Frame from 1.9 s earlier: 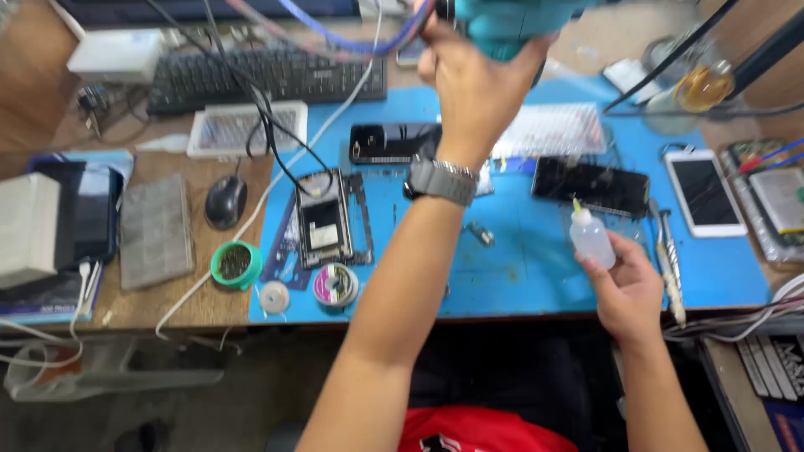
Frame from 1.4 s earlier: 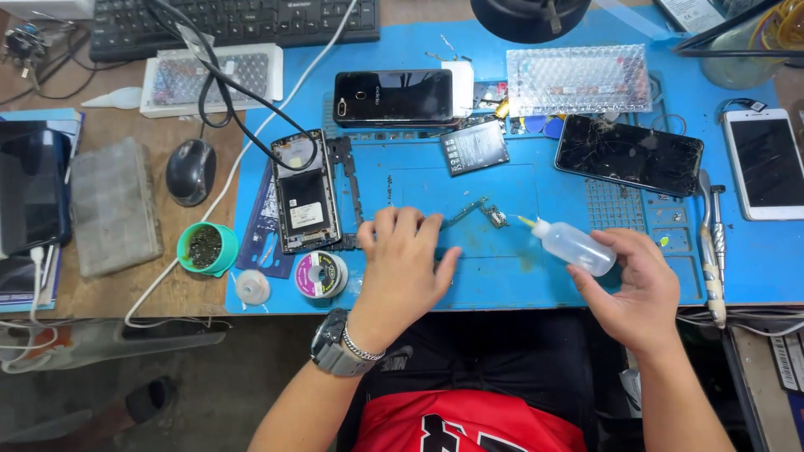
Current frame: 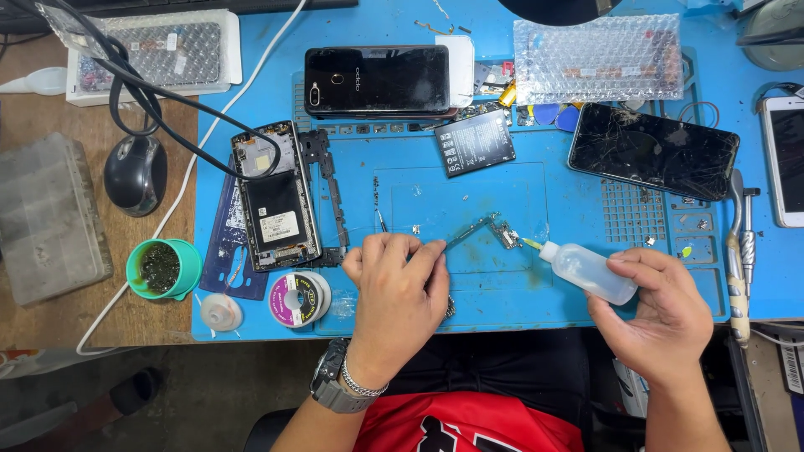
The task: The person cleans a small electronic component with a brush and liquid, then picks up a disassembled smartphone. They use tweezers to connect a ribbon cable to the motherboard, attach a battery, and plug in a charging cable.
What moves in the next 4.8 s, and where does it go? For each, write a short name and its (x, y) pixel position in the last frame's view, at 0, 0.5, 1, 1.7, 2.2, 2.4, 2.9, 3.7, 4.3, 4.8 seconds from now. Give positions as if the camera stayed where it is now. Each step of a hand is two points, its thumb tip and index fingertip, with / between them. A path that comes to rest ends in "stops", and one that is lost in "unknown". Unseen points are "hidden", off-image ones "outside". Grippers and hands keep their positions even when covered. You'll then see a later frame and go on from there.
translucent squeeze bottle: (589, 271) (591, 271) (591, 270) outside (783, 259) stops
toothbrush with taped handle: (736, 257) (736, 257) (736, 257) (736, 257) (736, 257) (741, 246) (700, 296) (549, 306) (550, 299) (556, 285)
phone motherboard with long narrow arm: (452, 240) (454, 241) (462, 241) (499, 251) (491, 253) (483, 255) (462, 264) (453, 253) stops
left hand: (440, 256)/(444, 248) (440, 258)/(444, 246) (440, 258)/(446, 248) (438, 269)/(441, 252) (434, 296)/(453, 257) (433, 300)/(463, 256) (430, 309)/(481, 252) stops
right hand: (592, 288)/(614, 263) (594, 288)/(615, 262) (594, 286)/(614, 262) outside (737, 310)/(754, 302) (725, 304)/(746, 297) (716, 344)/(731, 307) (582, 353)/(567, 314) (582, 349)/(564, 308) (585, 333)/(572, 304)

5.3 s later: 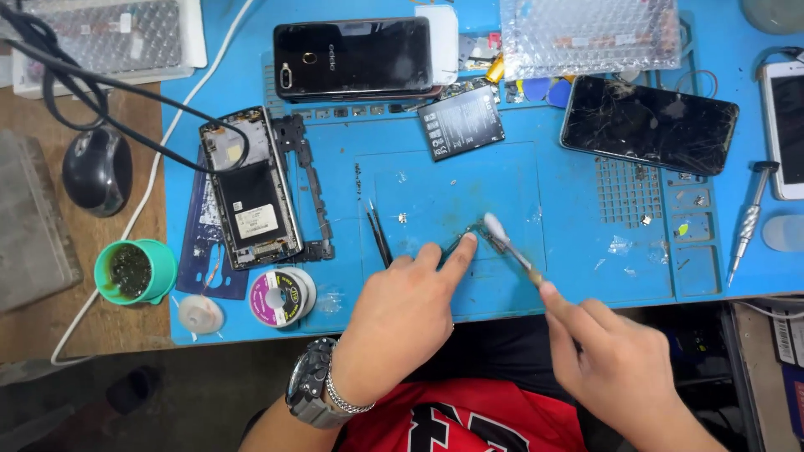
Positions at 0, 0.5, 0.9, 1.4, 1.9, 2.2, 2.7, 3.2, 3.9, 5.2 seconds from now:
toothbrush with taped handle: (533, 274) (542, 303) (556, 299) (555, 292) (626, 280) (597, 295) (539, 287) (553, 292) (543, 294) (565, 319)
phone motherboard with long narrow arm: (452, 245) (451, 244) (449, 245) (450, 247) (491, 290) (448, 297) (442, 294) (440, 293) (440, 293) (453, 244)
left hand: (430, 293)/(469, 236) (432, 292)/(469, 234) (429, 291)/(468, 235) (432, 293)/(469, 233) (483, 313)/(488, 293) (488, 315)/(493, 298) (481, 312)/(491, 282) (482, 309)/(490, 281) (479, 308)/(491, 280) (435, 287)/(449, 241)
right hand: (558, 313)/(546, 284) (572, 338)/(555, 317) (588, 335)/(571, 313) (586, 327)/(571, 305) (627, 321)/(643, 292) (607, 338)/(614, 305) (558, 324)/(547, 289) (575, 326)/(565, 302) (560, 328)/(552, 308) (589, 357)/(579, 323)

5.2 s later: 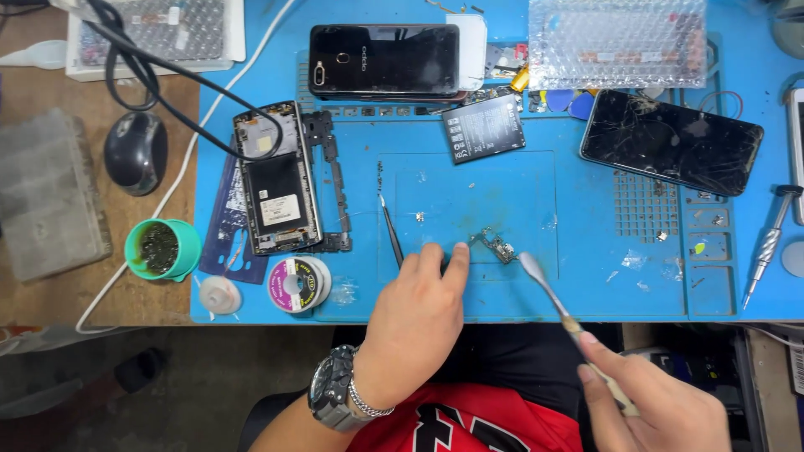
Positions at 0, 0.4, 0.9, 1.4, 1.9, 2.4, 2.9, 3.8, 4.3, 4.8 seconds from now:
toothbrush with taped handle: (570, 325) (539, 292) (602, 297) (552, 291) (559, 306) (556, 291) (587, 303) (557, 294) (601, 247) (610, 244)
phone motherboard with long narrow arm: (465, 246) (465, 247) (443, 288) (443, 286) (442, 285) (442, 283) (463, 227) (462, 228) (468, 237) (488, 344)
left hand: (443, 286)/(461, 242) (441, 285)/(461, 244) (489, 298)/(486, 296) (489, 295)/(481, 294) (485, 297)/(481, 295) (488, 295)/(482, 295) (438, 259)/(455, 225) (433, 259)/(453, 227) (442, 271)/(460, 236) (464, 380)/(480, 358)
right hand: (590, 369)/(583, 334) (560, 323)/(547, 302) (609, 345)/(617, 311) (568, 324)/(561, 299) (578, 338)/(567, 311) (569, 324)/(561, 290) (598, 347)/(597, 316) (580, 323)/(561, 299) (621, 279)/(615, 254) (563, 338)/(556, 363)

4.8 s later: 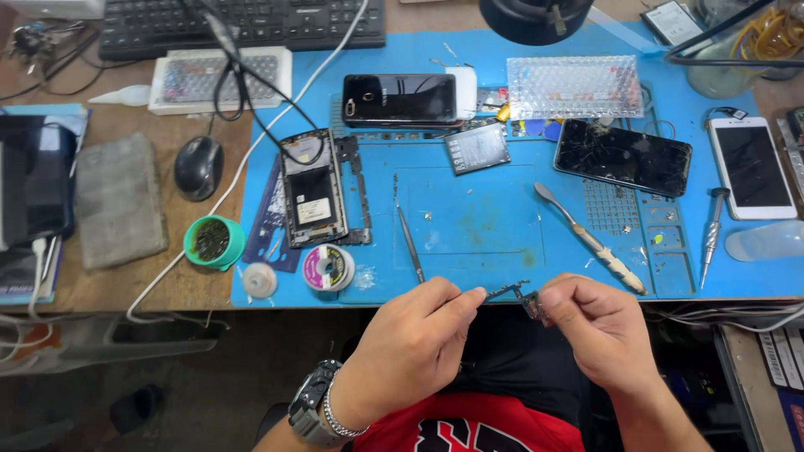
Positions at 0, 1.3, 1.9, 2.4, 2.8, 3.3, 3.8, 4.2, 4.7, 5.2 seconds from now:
phone motherboard with long narrow arm: (487, 295) (523, 254) (612, 240) (528, 288) (498, 291) (486, 291) stops
disassembled smartphone body with white label: (313, 187) (318, 165) (467, 306) (495, 296) (496, 300) (488, 304) (485, 306) (482, 307) (480, 307) (482, 314)
left hand: (470, 313)/(481, 292) (351, 174)/(281, 161) (476, 292)/(478, 275) (486, 303)/(479, 260) (489, 315)/(469, 263) (478, 315)/(457, 264) (476, 318)/(455, 268) (473, 316)/(452, 270) (468, 315)/(459, 272) (466, 309)/(464, 273)
right hand: (549, 295)/(545, 318) (586, 337)/(593, 334) (654, 351)/(650, 333) (585, 385)/(581, 371) (553, 387)/(554, 380) (536, 384)/(537, 380) (531, 384)/(534, 380) (528, 381)/(530, 379) (524, 380)/(529, 380) (519, 393)/(528, 414)

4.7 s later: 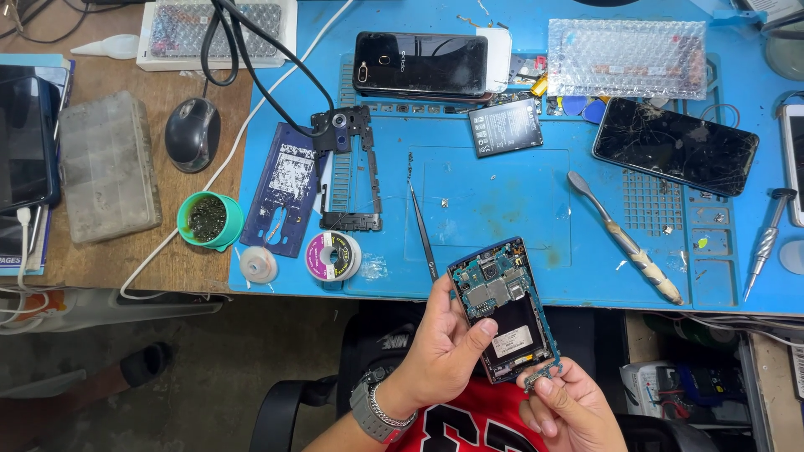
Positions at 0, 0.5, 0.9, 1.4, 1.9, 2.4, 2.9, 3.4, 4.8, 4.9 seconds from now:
phone motherboard with long narrow arm: (501, 289) (503, 290) (520, 313) (530, 332) (522, 330) (519, 327) (533, 349) (536, 352) (553, 271) (538, 260)
disassembled smartphone body with white label: (501, 310) (503, 317) (519, 350) (526, 373) (517, 373) (515, 367) (526, 385) (528, 386) (550, 282) (538, 290)
tiny black phone component: hidden hidden hidden (586, 292) (582, 262) stops
left hand: (490, 323)/(481, 271) (488, 316)/(486, 272) (504, 335)/(506, 295) (511, 356)/(516, 306) (503, 355)/(510, 306) (499, 350)/(510, 307) (506, 355)/(525, 327) (510, 356)/(521, 361) (516, 276)/(522, 275) (506, 269)/(516, 261)
right hand: (538, 380)/(544, 381) (532, 393)/(540, 415) (579, 319)/(577, 294) (601, 291)/(590, 284) (592, 259)/(591, 254) (612, 257)/(617, 251) (548, 356)/(532, 334) (551, 354)/(540, 336) (596, 306)/(594, 258) (590, 297)/(575, 273)

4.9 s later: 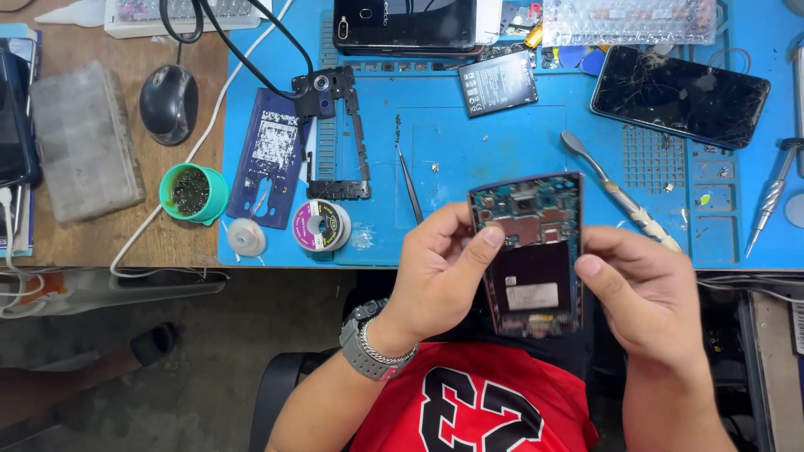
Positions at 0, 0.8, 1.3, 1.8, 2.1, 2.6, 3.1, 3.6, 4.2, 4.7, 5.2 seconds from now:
phone motherboard with long narrow arm: (530, 223) (499, 274) (481, 252) (479, 227) (483, 220) (473, 213) (469, 217) (464, 211) (451, 207) (403, 211) (353, 273)
disassembled smartphone body with white label: (530, 255) (501, 308) (492, 289) (490, 262) (493, 257) (483, 248) (481, 251) (482, 246) (473, 243) (433, 249) (380, 308)
left hand: (495, 233)/(506, 224) (505, 279)/(509, 264) (486, 255)/(495, 256) (490, 264)/(494, 237) (509, 324)/(514, 284) (510, 308)/(508, 272) (522, 317)/(525, 282) (519, 298)/(524, 269) (507, 295)/(507, 256) (464, 297)/(464, 259) (411, 356)/(418, 315)
right hand: (584, 261)/(569, 236) (549, 315)/(528, 307) (549, 304)/(523, 295) (549, 322)/(538, 327) (561, 319)/(535, 300) (519, 343)/(553, 297) (523, 353)/(549, 311) (511, 343)/(555, 301) (594, 320)/(636, 272) (672, 246)/(678, 241) (487, 234)/(484, 226)

